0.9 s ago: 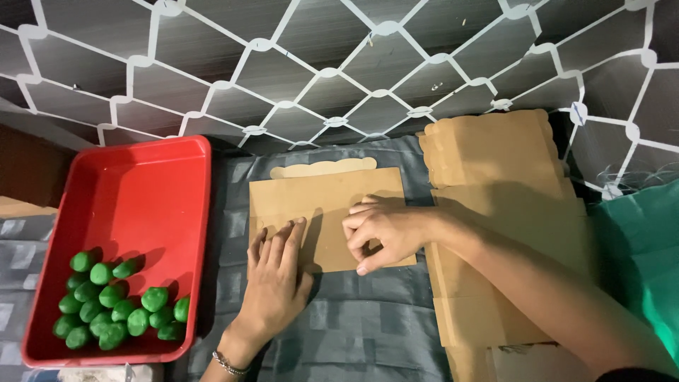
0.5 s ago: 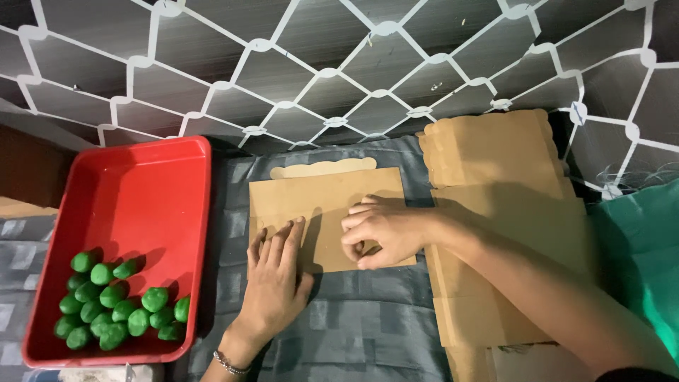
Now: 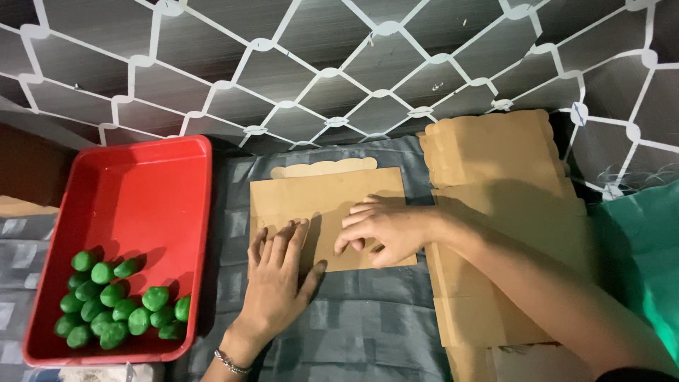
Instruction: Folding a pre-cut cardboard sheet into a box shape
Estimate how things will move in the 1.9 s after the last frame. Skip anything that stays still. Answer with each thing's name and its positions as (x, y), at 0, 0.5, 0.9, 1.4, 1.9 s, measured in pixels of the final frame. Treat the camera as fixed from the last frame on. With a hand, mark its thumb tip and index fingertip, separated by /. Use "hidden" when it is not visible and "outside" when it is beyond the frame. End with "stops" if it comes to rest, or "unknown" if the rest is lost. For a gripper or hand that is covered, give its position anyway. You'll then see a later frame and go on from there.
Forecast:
right hand: (373, 252)/(344, 257) (353, 270)/(341, 252) (363, 265)/(338, 253) (358, 257)/(339, 248) (366, 254)/(335, 251)

